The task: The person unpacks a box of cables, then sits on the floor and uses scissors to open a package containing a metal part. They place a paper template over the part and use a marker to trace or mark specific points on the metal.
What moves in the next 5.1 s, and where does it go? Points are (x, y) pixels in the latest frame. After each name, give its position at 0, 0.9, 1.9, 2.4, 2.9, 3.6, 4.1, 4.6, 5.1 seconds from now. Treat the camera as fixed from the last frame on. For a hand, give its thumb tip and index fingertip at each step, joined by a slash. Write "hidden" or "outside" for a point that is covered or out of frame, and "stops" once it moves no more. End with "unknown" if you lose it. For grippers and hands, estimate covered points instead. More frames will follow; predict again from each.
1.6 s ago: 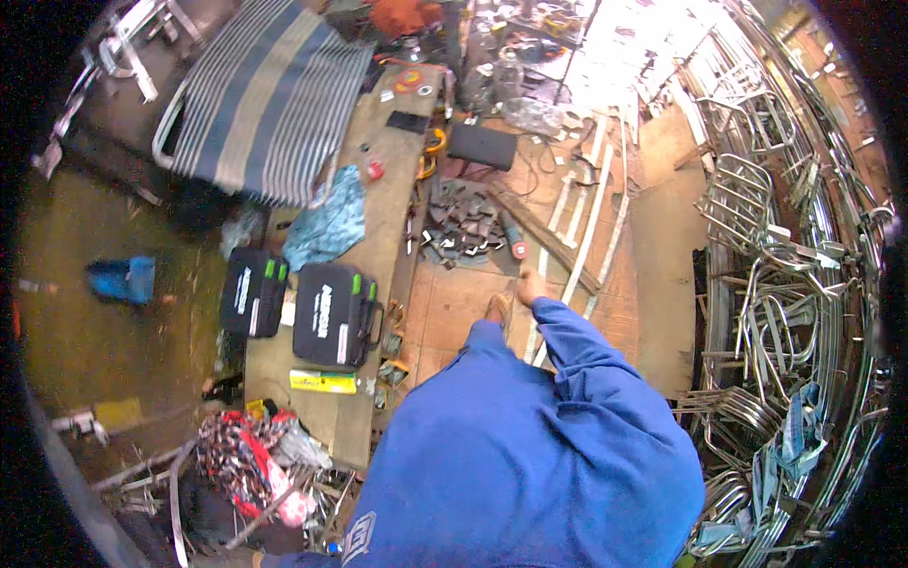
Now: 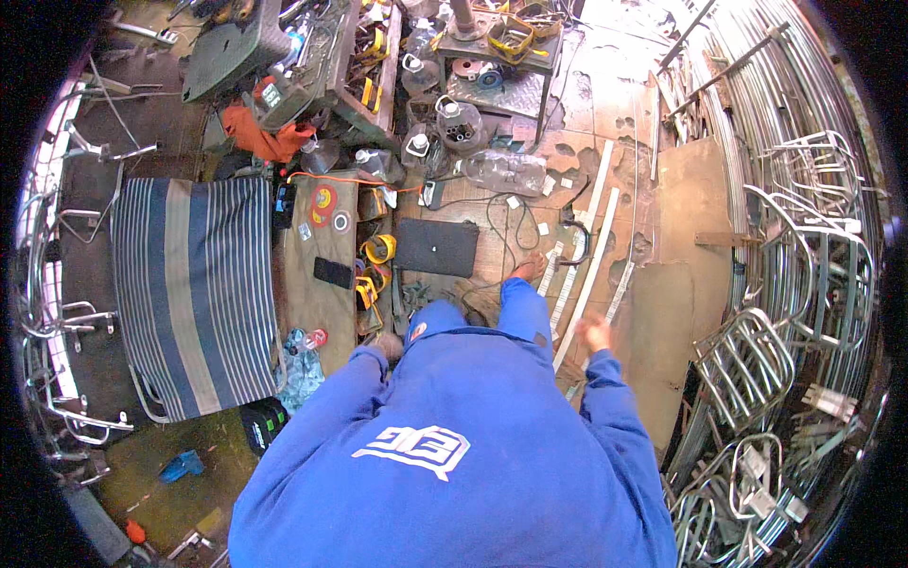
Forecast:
left hand: (399, 363)/(398, 350) (495, 189)/(500, 195) (546, 233)/(555, 247) (573, 203)/(587, 208) (556, 222)/(564, 233) (580, 315)/(575, 328) (442, 455)/(432, 462) (339, 483)/(337, 493) (344, 500)/(344, 503)
right hand: (586, 325)/(584, 315) (475, 381)/(479, 392) (550, 287)/(548, 294) (510, 322)/(518, 328) (424, 342)/(429, 350) (348, 367)/(335, 390) (366, 354)/(351, 372) (371, 353)/(359, 368) (391, 368)/(366, 354)

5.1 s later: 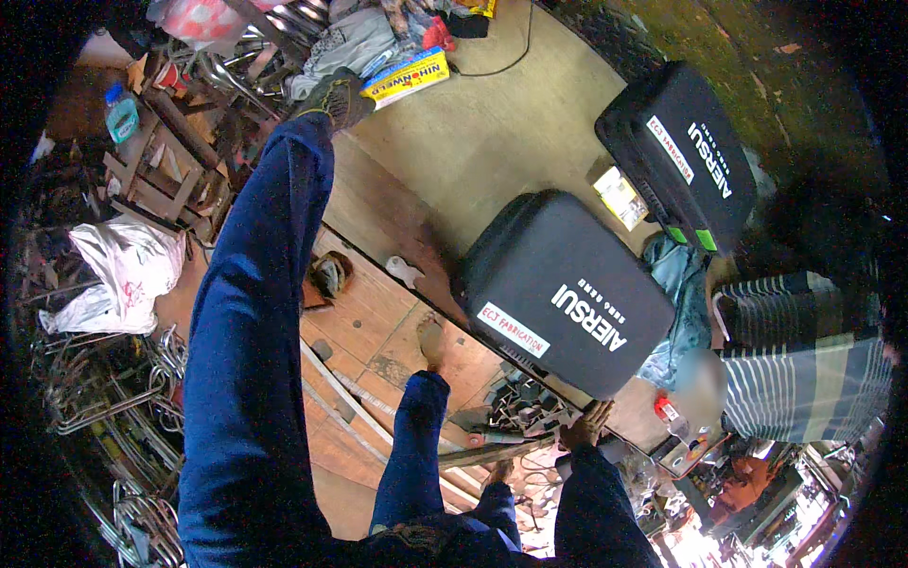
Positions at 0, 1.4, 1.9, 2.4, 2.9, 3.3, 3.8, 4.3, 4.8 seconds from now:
yellow Nihonweld cardboard box: (404, 78) (473, 524) (468, 511) (485, 537) (449, 522) (422, 500) (414, 475) (471, 471) (461, 485)
green-handled scissors: (353, 239) (353, 239) (353, 239) (353, 239) (353, 239) (353, 239) (353, 239) (367, 324) (387, 407)
left hand: (366, 102)/(355, 88) (472, 530)/(479, 524) (486, 514)/(484, 514) (490, 539)/(491, 537) (457, 528)/(450, 521) (427, 506)/(424, 501) (424, 483)/(423, 479) (475, 474)/(478, 467) (464, 491)/(467, 487)
right hand: (562, 417)/(596, 400) (604, 367)/(607, 354) (608, 351)/(611, 339) (583, 363)/(578, 348) (570, 376)/(570, 347) (586, 380)/(581, 378) (477, 359)/(471, 351) (364, 218)/(364, 199) (387, 402)/(379, 391)

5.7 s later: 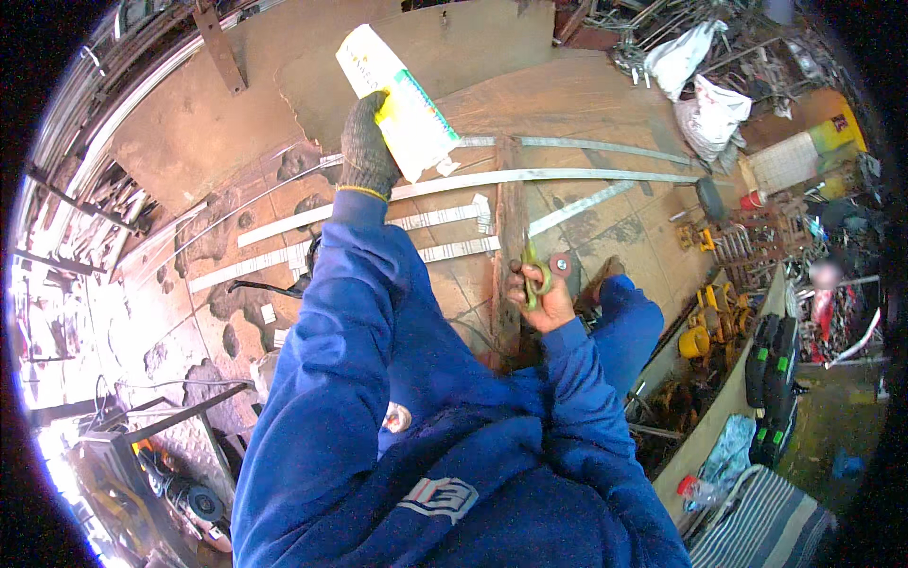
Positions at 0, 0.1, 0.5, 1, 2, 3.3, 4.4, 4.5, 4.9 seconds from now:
yellow Nihonweld cardboard box: (399, 104) (398, 121) (376, 128) (256, 184) (261, 200) (267, 201) (266, 237) (267, 238) (265, 248)
green-handled scissors: (533, 273) (513, 313) (514, 313) (425, 348) (401, 312) (389, 324) (401, 347) (402, 350) (397, 355)
white and blue marker: hidden hidden hidden hidden (267, 161) (310, 203) (350, 228) (346, 229) (351, 237)
left hand: (383, 96)/(393, 88) (374, 115)/(391, 106) (349, 131)/(360, 123) (239, 200)/(249, 190) (249, 198)/(265, 200) (333, 284)/(329, 238) (332, 299)/(358, 301) (331, 305)/(361, 313) (332, 301)/(350, 307)
right hand: (524, 267)/(513, 264) (497, 310)/(496, 308) (503, 328)/(509, 311) (456, 362)/(426, 372) (469, 345)/(402, 356) (442, 386)/(384, 354) (455, 364)/(410, 390) (466, 370)/(416, 393) (480, 387)/(415, 394)

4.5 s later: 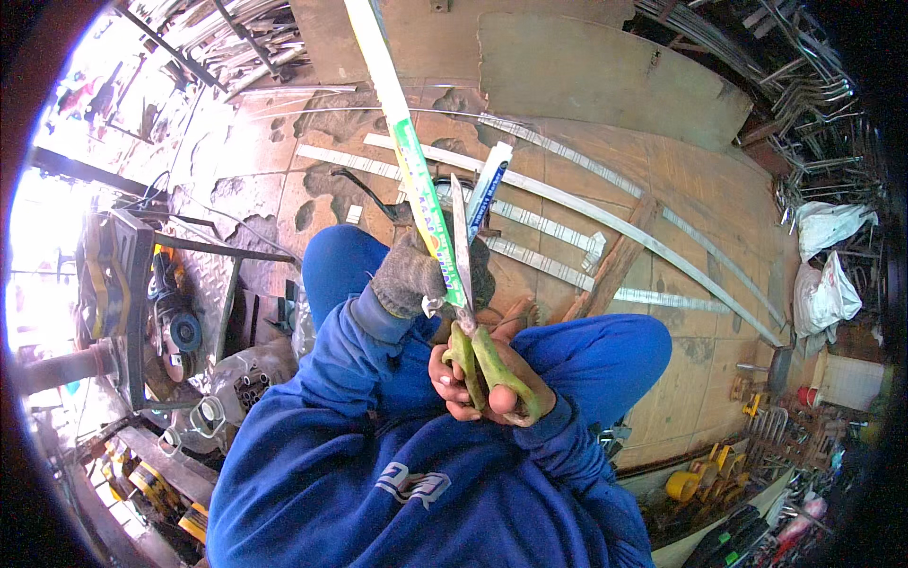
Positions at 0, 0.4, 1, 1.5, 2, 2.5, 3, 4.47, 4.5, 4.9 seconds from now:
yellow Nihonweld cardboard box: (409, 149) (400, 157) (415, 150) (411, 156) (417, 163) (404, 179) (404, 180) (398, 196) (395, 196) (404, 204)
white and blue marker: (487, 189) (486, 199) (492, 208) (495, 216) (469, 153) (457, 159) (455, 162) (444, 159) (442, 160) (439, 137)
left hand: (430, 247)/(450, 271) (433, 244)/(444, 259) (425, 286)/(459, 261) (438, 292)/(472, 257) (401, 259)/(446, 212) (421, 267)/(457, 223) (409, 215)/(438, 243) (413, 261)/(443, 233) (414, 263)/(443, 234) (403, 259)/(434, 192)
right hand: (512, 385)/(450, 372) (516, 409)/(450, 373) (493, 400)/(455, 376) (493, 398)/(445, 385) (478, 408)/(474, 381) (501, 412)/(452, 377) (475, 414)/(451, 373) (489, 380)/(441, 379) (488, 381)/(441, 382) (460, 403)/(439, 353)

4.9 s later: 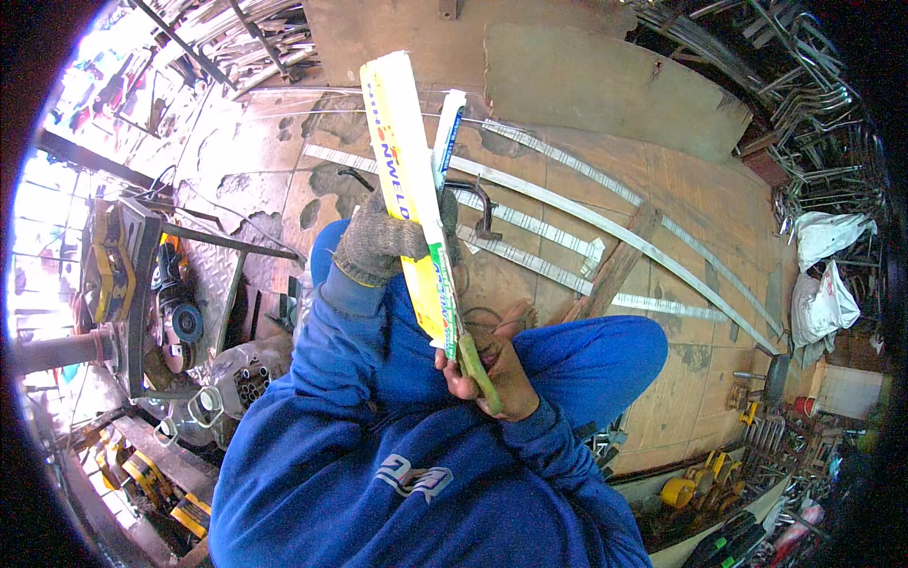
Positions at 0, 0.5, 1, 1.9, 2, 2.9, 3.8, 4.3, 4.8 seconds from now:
yellow Nihonweld cardboard box: (411, 199) (407, 215) (421, 216) (435, 228) (442, 239) (487, 273) (439, 225) (448, 239) (446, 241)
green-handled scissors: (464, 335) (457, 327) (464, 326) (486, 323) (488, 324) (491, 354) (484, 313) (483, 323) (481, 321)
white and blue marker: (447, 136) (446, 151) (463, 161) (446, 120) (460, 132) (512, 198) (493, 173) (501, 197) (482, 130)
left hand: (409, 251)/(440, 189) (416, 264)/(434, 195) (429, 268)/(445, 207) (438, 197)/(448, 175) (432, 195)/(449, 183) (453, 245)/(478, 227) (460, 235)/(461, 213) (465, 256)/(474, 225) (447, 228)/(455, 200)
right hand: (460, 393)/(439, 346) (477, 379)/(436, 342) (483, 368)/(443, 336) (466, 352)/(483, 336) (465, 345)/(481, 328) (463, 351)/(476, 322) (494, 365)/(464, 339) (472, 375)/(468, 349) (476, 380)/(469, 344)

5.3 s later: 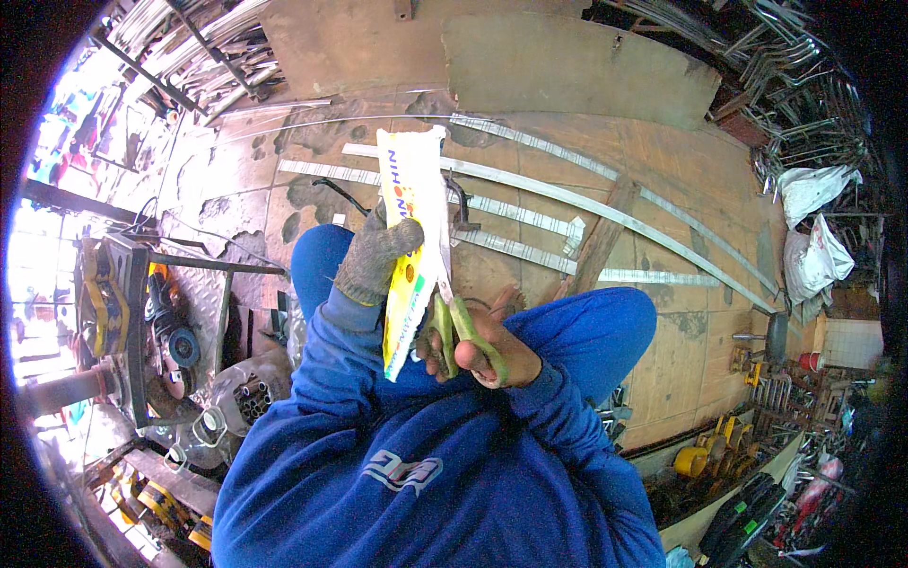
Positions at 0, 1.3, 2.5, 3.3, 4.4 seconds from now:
yellow Nihonweld cardboard box: (413, 248) (414, 259) (428, 289) (431, 303) (450, 278)
green-handled scissors: (450, 301) (449, 308) (467, 304) (486, 284) (466, 294)
white and blue marker: (437, 135) (433, 142) (450, 161) (470, 188) (427, 211)
left hand: (416, 231)/(430, 206) (413, 254)/(431, 210) (438, 259)/(449, 216) (441, 270)/(454, 235) (440, 255)/(459, 250)
right hand: (489, 357)/(424, 337) (462, 351)/(421, 339) (476, 349)/(433, 318) (497, 326)/(452, 316) (432, 318)/(454, 264)

